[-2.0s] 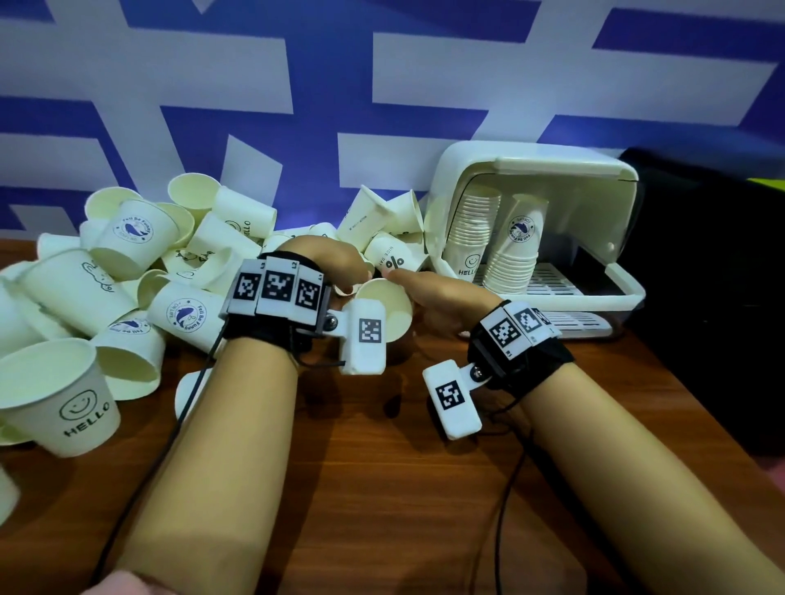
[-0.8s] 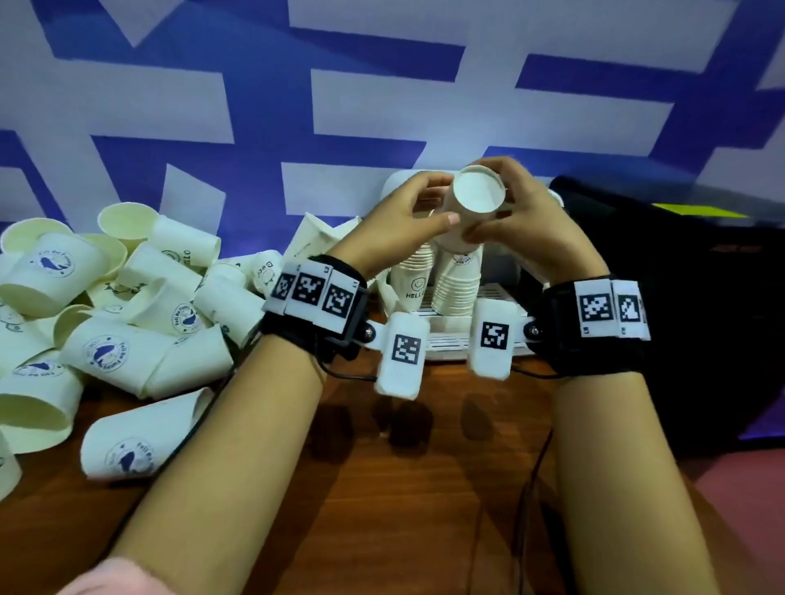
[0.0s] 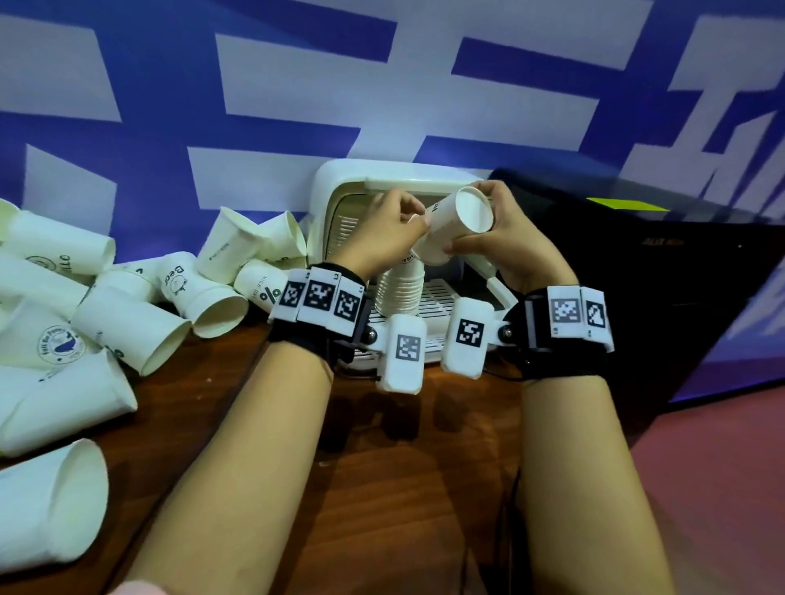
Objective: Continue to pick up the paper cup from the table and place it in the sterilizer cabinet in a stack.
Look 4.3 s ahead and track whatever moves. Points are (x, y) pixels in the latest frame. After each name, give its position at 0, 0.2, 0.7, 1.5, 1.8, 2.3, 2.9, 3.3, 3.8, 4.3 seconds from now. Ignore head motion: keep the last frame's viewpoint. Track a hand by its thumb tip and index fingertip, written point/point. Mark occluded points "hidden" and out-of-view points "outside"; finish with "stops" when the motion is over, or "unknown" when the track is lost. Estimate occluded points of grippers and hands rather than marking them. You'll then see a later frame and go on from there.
white HELLO smiley paper cup: (451, 223) (451, 227) (447, 221) (450, 224) (445, 223) (434, 222) (412, 247) (411, 247) (405, 250) (405, 250)
left hand: (429, 214)/(422, 208) (423, 224)/(423, 209) (417, 243)/(403, 209) (432, 249)/(412, 206) (434, 253)/(420, 207) (428, 252)/(406, 225) (406, 260)/(387, 243) (403, 250)/(379, 209) (403, 252)/(417, 225) (241, 265)/(236, 274)
right hand: (444, 248)/(464, 195) (443, 245)/(474, 204) (437, 234)/(476, 213) (439, 233)/(461, 215) (436, 232)/(453, 202) (426, 234)/(453, 212) (422, 255)/(411, 241) (422, 263)/(405, 262) (410, 226)/(409, 242) (280, 260)/(285, 282)

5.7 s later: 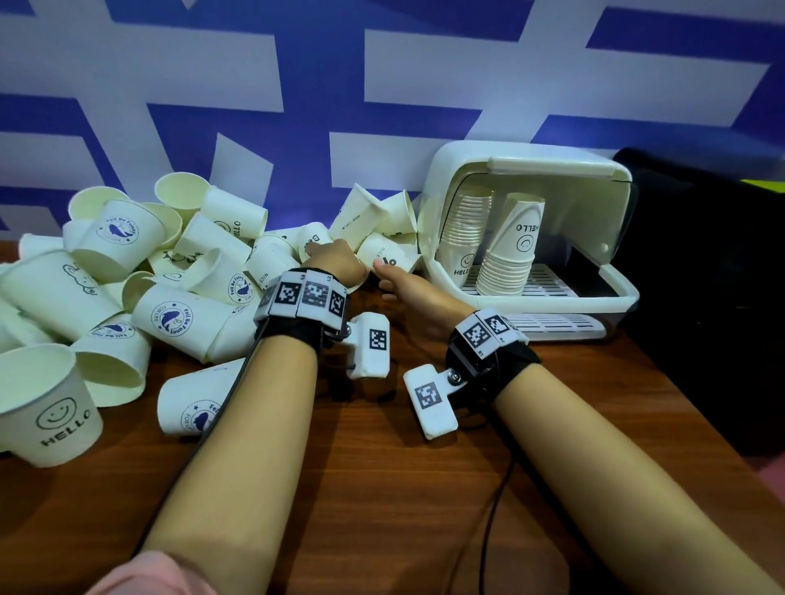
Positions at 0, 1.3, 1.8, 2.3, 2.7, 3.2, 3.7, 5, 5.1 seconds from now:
creased paper cup with blue round logo: hidden (366, 277) (390, 281) (448, 226) (538, 201) (567, 189) (558, 201) (551, 203) (550, 202)
left hand: (360, 270)/(341, 266) (355, 256)/(334, 256) (387, 256)/(372, 271) (436, 202)/(436, 226) (531, 159)/(522, 177) (542, 175)/(547, 168) (554, 189)/(544, 182) (580, 194)/(521, 186) (575, 194)/(525, 188)
right hand: (379, 266)/(365, 282) (379, 247)/(380, 254) (396, 262)/(399, 264) (476, 199)/(472, 194) (572, 181)/(567, 177) (597, 168)/(581, 190) (576, 178)/(555, 193) (583, 168)/(561, 189) (585, 166)/(557, 190)

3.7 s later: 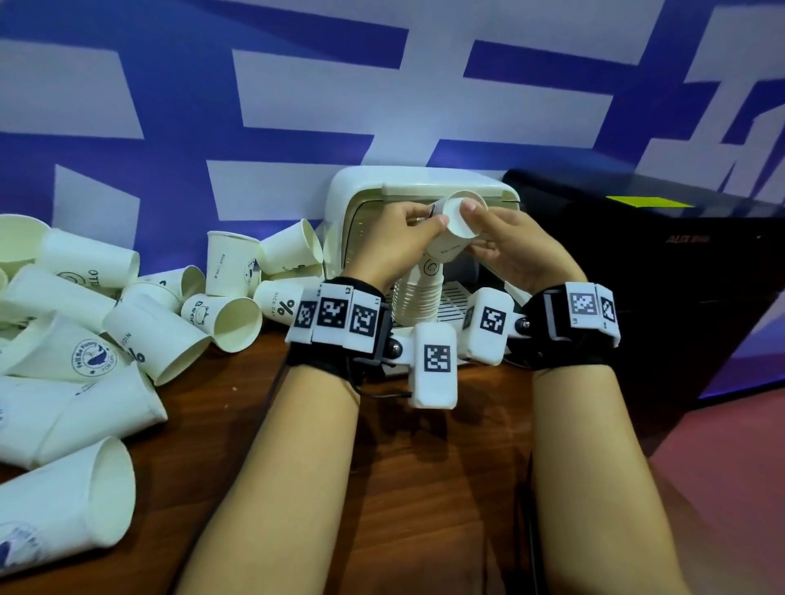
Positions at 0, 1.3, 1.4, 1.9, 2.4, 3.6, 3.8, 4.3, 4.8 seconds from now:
creased paper cup with blue round logo: (453, 226) (447, 227) (447, 226) (444, 230) (443, 237) (426, 249) (427, 245) (425, 239) (425, 239)
left hand: (447, 214)/(438, 207) (472, 218)/(419, 210) (467, 218)/(423, 212) (464, 204)/(429, 227) (468, 208)/(439, 236) (432, 255)/(414, 261) (435, 263)/(421, 265) (392, 244)/(387, 272) (264, 308)/(233, 298)
right hand: (466, 202)/(449, 217) (472, 192)/(455, 212) (474, 189)/(452, 213) (461, 192)/(432, 232) (462, 200)/(437, 238) (439, 252)/(431, 266) (436, 256)/(427, 259) (413, 230)/(420, 242) (283, 271)/(287, 291)

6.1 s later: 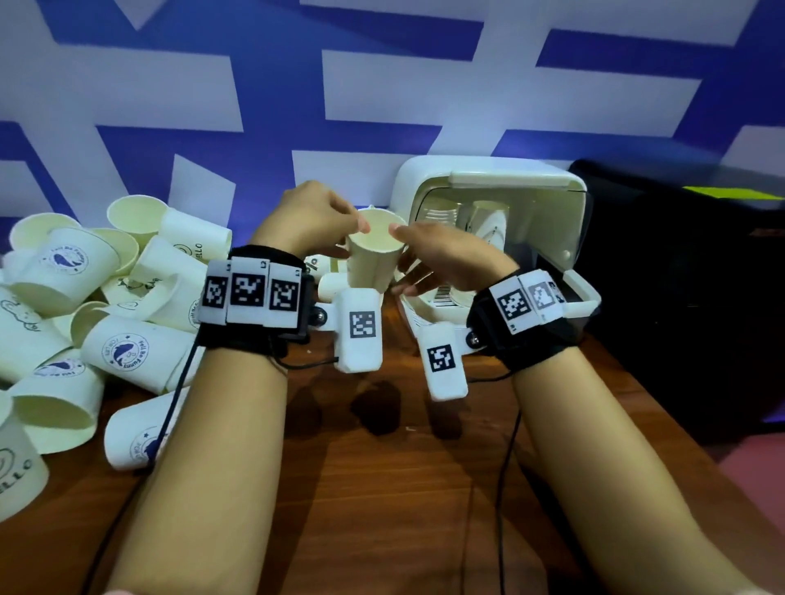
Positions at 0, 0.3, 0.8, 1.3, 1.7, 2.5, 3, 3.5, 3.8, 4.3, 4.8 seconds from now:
white Dear paper cup: (374, 249) (451, 233) (555, 229) (561, 239) (558, 254) (551, 271) (544, 268) stops
white paper cup with percent sign: (334, 287) (334, 287) (334, 287) (334, 287) (334, 287) (334, 287) (334, 287) (334, 287) (334, 287) (375, 287) (404, 230)
left hand: (362, 222)/(367, 228) (425, 218)/(435, 220) (508, 226)/(519, 221) (513, 239)/(524, 233) (522, 260)/(521, 243) (517, 278)/(531, 276) (516, 260)/(520, 259) (398, 261)/(375, 261) (401, 280)/(353, 252) (367, 288)/(356, 282) (369, 229)/(393, 221)
right hand: (389, 224)/(388, 246) (461, 203)/(452, 226) (548, 210)/(537, 223) (560, 234)/(541, 232) (554, 248)/(549, 253) (546, 252)/(543, 255) (546, 238)/(546, 241) (458, 207)/(448, 217) (402, 254)/(392, 244) (395, 275)/(381, 255) (409, 208)/(399, 217)

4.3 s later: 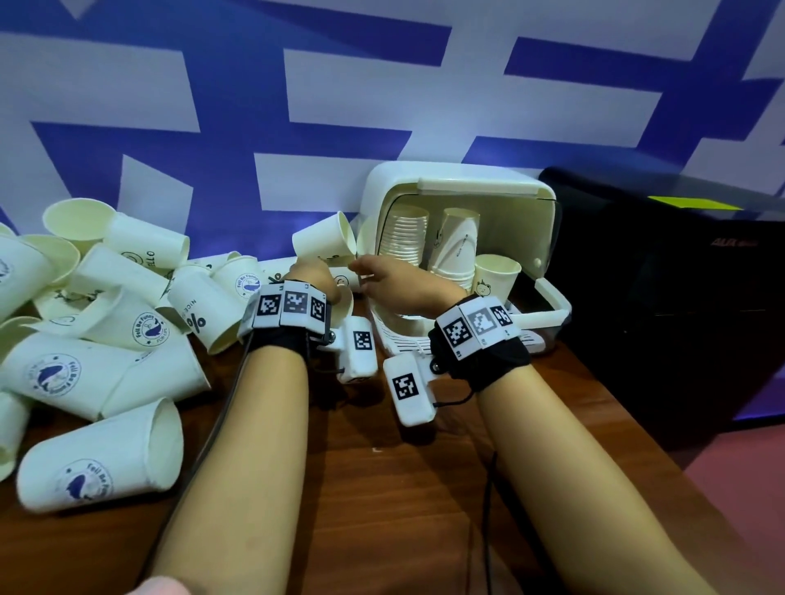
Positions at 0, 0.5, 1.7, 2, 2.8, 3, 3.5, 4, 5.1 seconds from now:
white paper cup with percent sign: (340, 298) (364, 239) (519, 244) (519, 249) (501, 273) stops
white paper cup with percent sign: (206, 309) (206, 309) (206, 309) (206, 309) (206, 309) (206, 309) hidden hidden (425, 208)
left hand: (335, 298)/(323, 292) (333, 237)/(358, 229) (494, 245)/(492, 228) (496, 247)/(496, 226) (502, 257)/(505, 249) (489, 239)/(497, 242) (348, 242)/(330, 261) (254, 316)/(211, 268) (393, 207)/(424, 199)
right hand: (362, 285)/(349, 264) (374, 215)/(365, 224) (527, 212)/(529, 222) (531, 221)/(529, 230) (515, 238)/(512, 248) (486, 223)/(483, 236) (372, 231)/(373, 245) (284, 308)/(288, 307) (445, 195)/(423, 187)

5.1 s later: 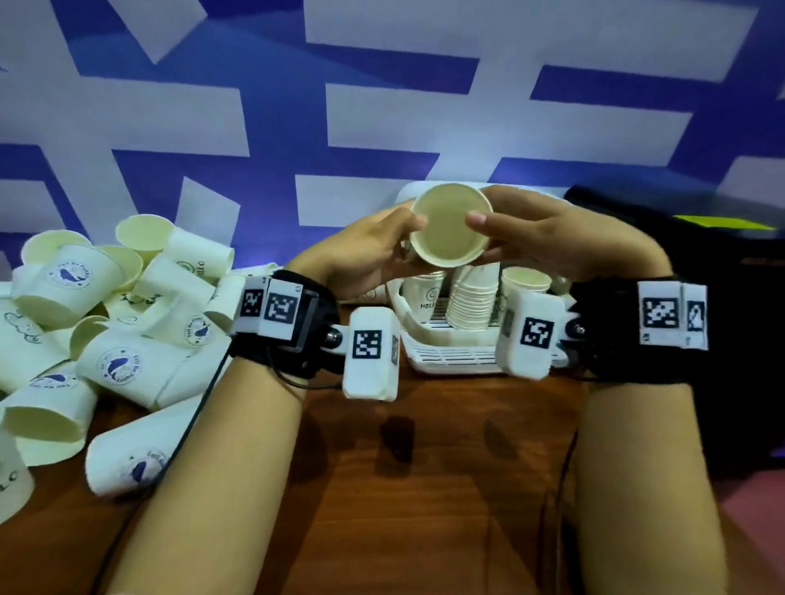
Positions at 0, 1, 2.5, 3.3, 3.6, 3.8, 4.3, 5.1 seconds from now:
white paper cup with percent sign: (450, 226) (548, 264) (525, 279) stops
white paper cup with blue round logo: (137, 450) (137, 450) (137, 450) (137, 450) (181, 426) (209, 411) (274, 375) (519, 250)
left hand: (421, 224)/(449, 217) (521, 260)/(531, 245) (507, 277)/(514, 281) (293, 334)/(246, 349) (249, 388)/(196, 348) (221, 405)/(181, 415) (211, 353)/(227, 370) (495, 237)/(505, 230)
right hand: (468, 214)/(449, 207) (561, 241)/(542, 253) (534, 269)/(541, 286) (290, 305)/(295, 317) (241, 361)/(245, 385) (224, 388)/(222, 411) (259, 351)/(255, 375) (531, 227)/(525, 229)

